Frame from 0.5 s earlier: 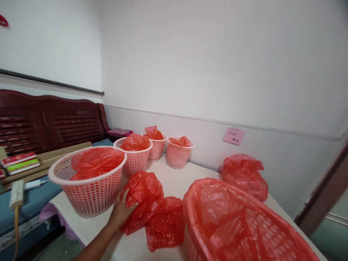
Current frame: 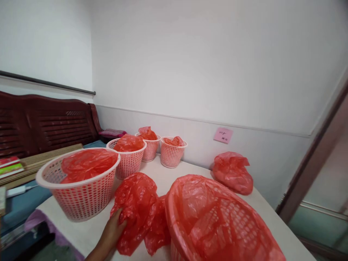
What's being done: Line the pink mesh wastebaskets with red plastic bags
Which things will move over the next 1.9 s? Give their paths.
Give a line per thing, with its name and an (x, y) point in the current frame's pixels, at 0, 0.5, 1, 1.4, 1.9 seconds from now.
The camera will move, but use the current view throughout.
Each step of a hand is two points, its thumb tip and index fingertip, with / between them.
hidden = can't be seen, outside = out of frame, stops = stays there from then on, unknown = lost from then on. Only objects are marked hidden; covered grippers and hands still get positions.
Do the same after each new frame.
crumpled red plastic bag: (135, 209) (140, 209) (144, 219) stops
red plastic liner bag: (217, 221) (217, 221) (231, 234) (243, 249) outside
left hand: (126, 217)/(126, 208) (134, 221)/(134, 201) (183, 249)/(193, 237) outside/(203, 257) outside

